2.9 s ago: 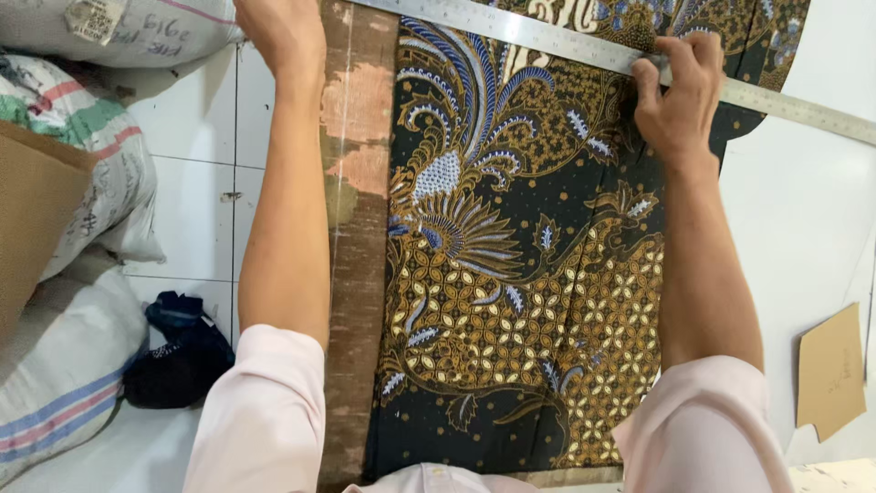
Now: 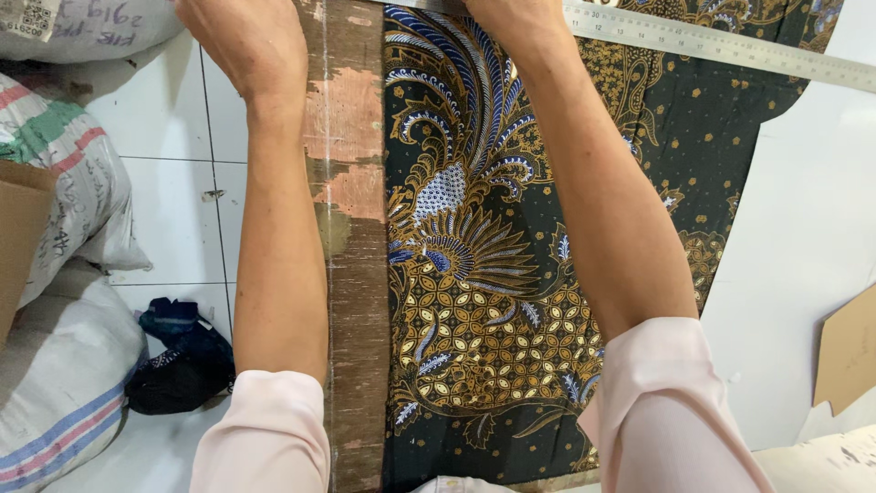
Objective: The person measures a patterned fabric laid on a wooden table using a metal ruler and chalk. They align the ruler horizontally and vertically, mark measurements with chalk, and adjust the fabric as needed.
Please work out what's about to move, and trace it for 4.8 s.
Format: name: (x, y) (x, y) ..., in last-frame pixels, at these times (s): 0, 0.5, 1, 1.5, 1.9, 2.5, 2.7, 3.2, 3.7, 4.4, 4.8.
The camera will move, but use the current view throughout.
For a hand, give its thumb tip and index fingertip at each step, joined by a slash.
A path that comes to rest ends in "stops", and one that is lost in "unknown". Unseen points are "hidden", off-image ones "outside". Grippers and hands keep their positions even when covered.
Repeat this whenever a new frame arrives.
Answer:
long metal ruler: hidden hidden (642, 52) (712, 481) outside (457, 410) (444, 406) (417, 435) (408, 468) (398, 489) (398, 488)

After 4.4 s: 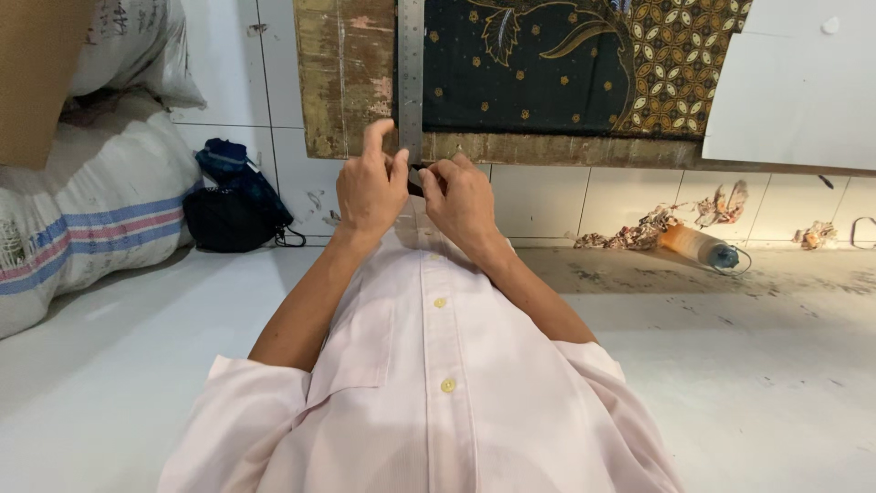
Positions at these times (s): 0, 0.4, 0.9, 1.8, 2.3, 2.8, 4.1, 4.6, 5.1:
long metal ruler: (411, 75) (411, 72) (413, 13) outside (413, 7) (413, 16) (412, 66) (412, 71) outside
left hand: (406, 156)/(396, 126) (396, 149)/(390, 119) outside outside outside outside unknown
right hand: (424, 174)/(428, 175) (424, 170)/(427, 168) (419, 178)/(425, 182) (420, 159)/(409, 177) stops

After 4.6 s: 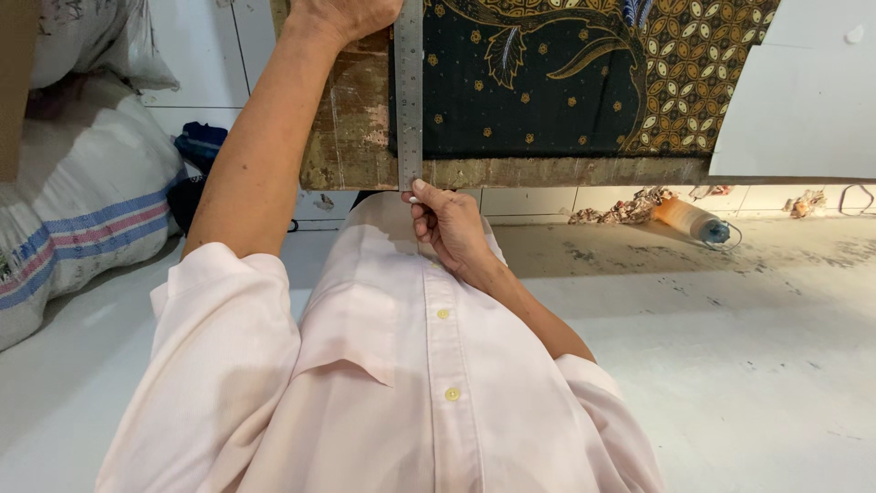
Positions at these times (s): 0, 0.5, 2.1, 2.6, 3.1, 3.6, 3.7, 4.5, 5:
long metal ruler: (409, 90) (411, 7) (413, 70) (409, 85) (410, 80) (408, 93) (408, 95) (415, 109) (404, 107)
small white chalk: (413, 200) (414, 196) (414, 200) (415, 200) (411, 203) (432, 198) (434, 198) (429, 208) (455, 171)
right hand: (420, 182)/(407, 198) (420, 183)/(409, 200) (421, 185)/(409, 201) (421, 185)/(409, 199) (418, 188)/(403, 199) (433, 199)/(420, 197) (432, 198)/(421, 197) (428, 207)/(416, 201) (454, 170)/(451, 151)

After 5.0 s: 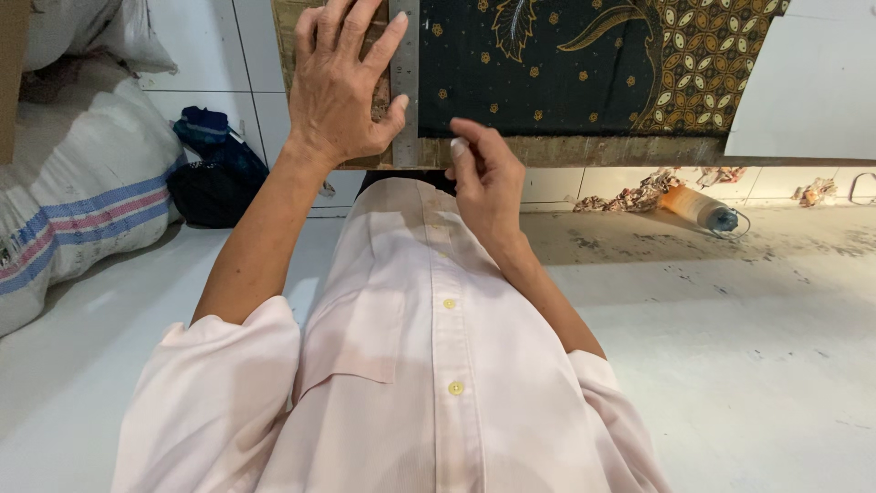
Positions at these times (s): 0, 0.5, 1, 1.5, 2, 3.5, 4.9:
long metal ruler: (405, 79) (394, 46) (395, 22) (394, 46) (362, 25) outside outside
left hand: (396, 101)/(397, 29) (403, 97)/(395, 20) (411, 94)/(401, 13) (408, 98)/(399, 17) (377, 118)/(327, 82) (187, 219)/(194, 199) outside
right hand: (457, 146)/(454, 127) (465, 131)/(463, 127) (466, 129)/(464, 123) (466, 125)/(464, 121) (473, 126)/(471, 123) unknown

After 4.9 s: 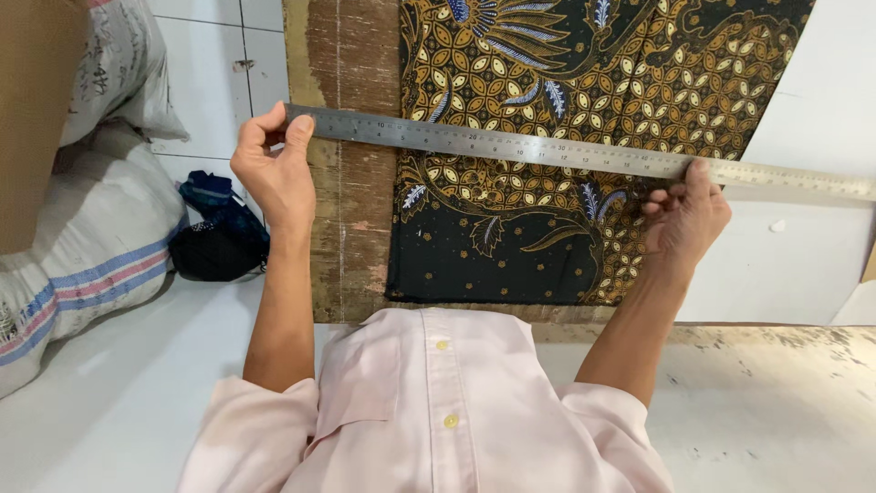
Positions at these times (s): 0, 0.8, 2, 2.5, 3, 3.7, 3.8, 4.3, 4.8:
long metal ruler: (582, 155) (575, 145) (564, 30) (560, 33) (562, 34) (560, 35) (559, 36) (586, 162) (610, 238)
left hand: (306, 118)/(289, 108) (302, 113)/(284, 105) outside/(286, 8) outside/(287, 8) outside/(286, 8) outside/(287, 13) outside/(286, 12) (277, 196)/(251, 183) (347, 359)/(371, 339)
right hand: (708, 159)/(687, 181) (674, 169)/(695, 151) (711, 91)/(747, 64) (722, 102)/(741, 63) (720, 103)/(740, 65) (725, 102)/(745, 61) (723, 104)/(744, 62) (737, 156)/(699, 160) (704, 137)/(707, 123)

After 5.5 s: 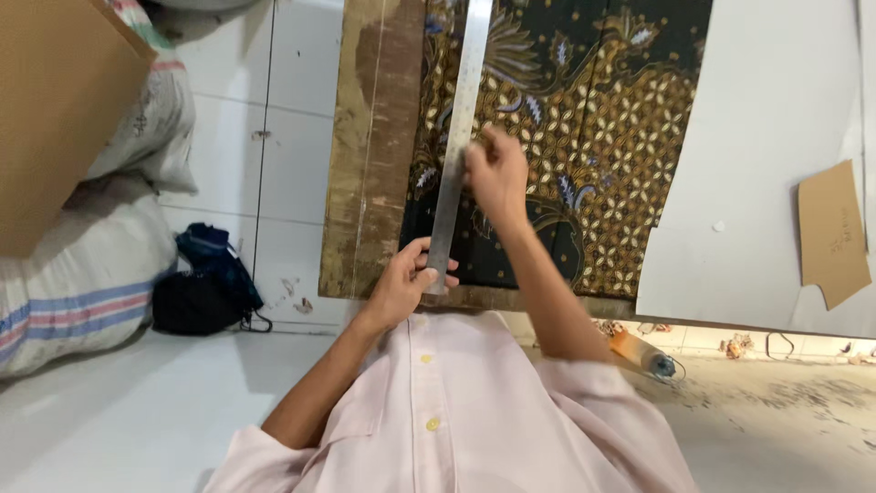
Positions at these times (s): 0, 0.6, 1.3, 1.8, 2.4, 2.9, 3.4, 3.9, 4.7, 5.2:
long metal ruler: (461, 126) (501, 174) (507, 151) stops
patterned batik fabric: (554, 144) (538, 191) (540, 197) (541, 191) (555, 186) (541, 191) (535, 200) (534, 208) (538, 188) (539, 176)
left hand: (432, 275)/(445, 249) (417, 220)/(405, 222) (416, 235)/(399, 234) (417, 234)/(409, 228) (455, 237)/(431, 240) (419, 249)/(403, 234) (407, 270)/(395, 251) (406, 266)/(396, 256) (455, 230)/(444, 217) (493, 180)/(485, 143)
right hand: (469, 153)/(468, 140) (498, 192)/(504, 184) (485, 203)/(485, 206) (506, 200)/(500, 201) (477, 204)/(477, 210) (521, 201)/(514, 198) (547, 201)/(539, 197) (546, 201)/(538, 200) (534, 206)/(528, 209) (502, 217)/(515, 218)

